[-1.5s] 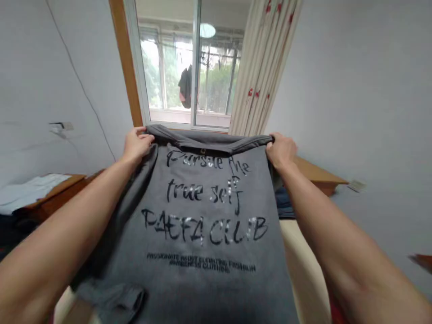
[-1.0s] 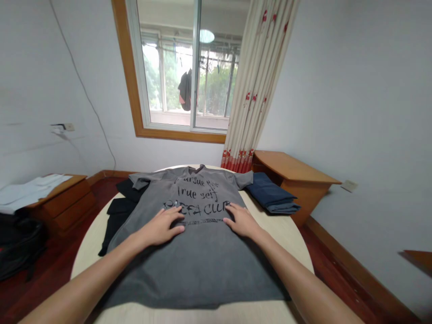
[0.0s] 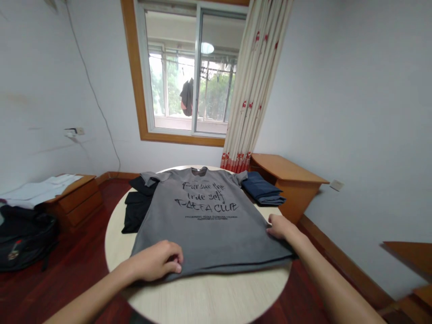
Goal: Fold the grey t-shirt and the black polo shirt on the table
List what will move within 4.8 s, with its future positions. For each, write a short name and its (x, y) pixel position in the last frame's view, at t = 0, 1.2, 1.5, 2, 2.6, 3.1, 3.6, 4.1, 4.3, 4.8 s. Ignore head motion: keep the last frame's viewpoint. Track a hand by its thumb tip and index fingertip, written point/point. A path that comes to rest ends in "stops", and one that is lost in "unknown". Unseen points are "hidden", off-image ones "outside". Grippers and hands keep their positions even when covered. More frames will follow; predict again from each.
grey printed t-shirt: (205, 218) (203, 222) (203, 223) (203, 223) (203, 239) (203, 238) (204, 232) (203, 226) stops
left hand: (181, 265)/(179, 268) (171, 231)/(170, 219) (165, 231)/(165, 222) (146, 228)/(148, 225) unknown
right hand: (268, 229)/(266, 222) (249, 215)/(247, 214) (252, 219)/(250, 216) (259, 222)/(255, 218) (267, 236)/(264, 235) (203, 207)/(205, 199) (217, 195)/(220, 191) unknown

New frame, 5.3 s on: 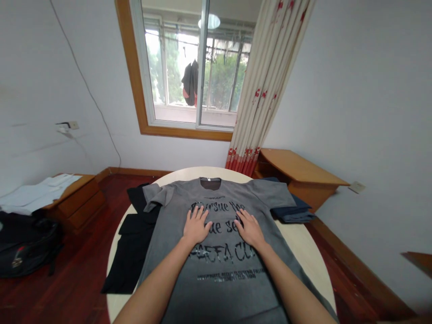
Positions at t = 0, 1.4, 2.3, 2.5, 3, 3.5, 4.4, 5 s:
grey printed t-shirt: (216, 254) (219, 252) (221, 263) (222, 266) (220, 267) (217, 264) (218, 246) (217, 249)
left hand: (211, 223)/(208, 211) (203, 231)/(204, 225) (204, 232)/(206, 230) (208, 247)/(209, 241) outside unknown
right hand: (235, 221)/(236, 213) (252, 233)/(249, 232) (253, 232)/(250, 232) (254, 232)/(250, 233) (254, 234)/(250, 234) (252, 239)/(249, 233) (219, 203)/(223, 194) (229, 207)/(229, 201)

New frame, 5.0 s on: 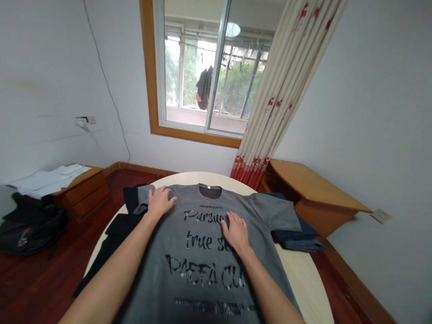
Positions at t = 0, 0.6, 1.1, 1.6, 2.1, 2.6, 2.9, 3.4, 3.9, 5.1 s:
grey printed t-shirt: (204, 265) (202, 276) (206, 276) (206, 273) (208, 262) (207, 262) (205, 263) (207, 269) (206, 270) (204, 261)
left hand: (175, 197)/(171, 192) (144, 207)/(144, 205) (167, 202)/(175, 203) (172, 208)/(170, 203) (186, 202)/(182, 193) (193, 203)/(190, 194) (201, 236)/(202, 225) (198, 246)/(203, 238) stops
right hand: (223, 220)/(226, 213) (221, 247)/(219, 239) (221, 247)/(219, 241) (221, 247)/(218, 242) (222, 247)/(219, 242) (222, 247)/(219, 242) (223, 245)/(220, 241) (263, 218)/(265, 212) (284, 208)/(285, 207) (233, 205)/(238, 200)

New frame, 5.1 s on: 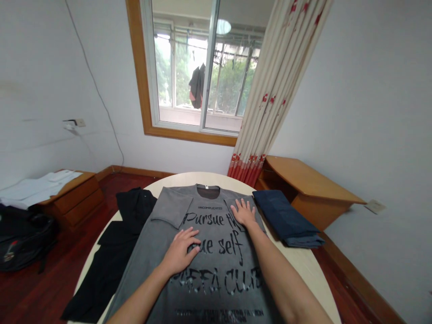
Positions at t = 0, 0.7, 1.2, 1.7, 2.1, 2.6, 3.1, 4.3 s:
grey printed t-shirt: (206, 265) (207, 260) (206, 262) (206, 271) (210, 279) (206, 290) (204, 298) (221, 271)
left hand: (198, 248)/(201, 244) (198, 249)/(202, 244) (197, 250)/(202, 243) (198, 249)/(202, 244) (198, 251)/(202, 243) (168, 262)/(167, 244) (135, 302)/(137, 288) (189, 209)/(185, 201)
right hand: (233, 205)/(238, 200) (236, 195)/(239, 196) (235, 195)/(241, 193) (230, 222)/(235, 213) (247, 235)/(250, 225) (242, 252)/(242, 240) (242, 252)/(243, 240) (237, 246)/(240, 232)

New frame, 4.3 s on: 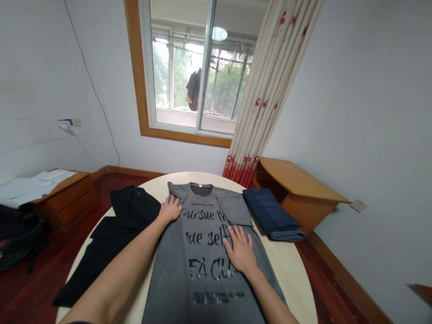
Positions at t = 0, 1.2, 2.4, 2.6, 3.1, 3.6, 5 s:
grey printed t-shirt: (209, 263) (205, 241) (208, 264) (208, 265) (209, 263) (209, 259) (209, 226)
left hand: (181, 205)/(178, 198) (184, 198)/(180, 191) outside/(163, 293) outside/(165, 297) outside outside (196, 259)/(194, 256)
right hand: (225, 239)/(229, 227) (220, 208)/(223, 203) (167, 303)/(170, 292) (167, 300)/(170, 287) (168, 307)/(173, 302) outside (182, 183)/(186, 178)

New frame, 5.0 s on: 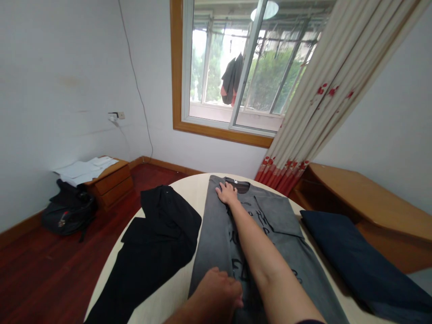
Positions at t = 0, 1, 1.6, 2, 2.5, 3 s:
grey printed t-shirt: (253, 257) (252, 261) (267, 323) outside outside outside
left hand: (238, 308)/(235, 302) (236, 286)/(235, 288) (218, 273)/(217, 276) outside outside outside
right hand: (216, 187)/(220, 182) (209, 204)/(209, 195) outside outside outside outside

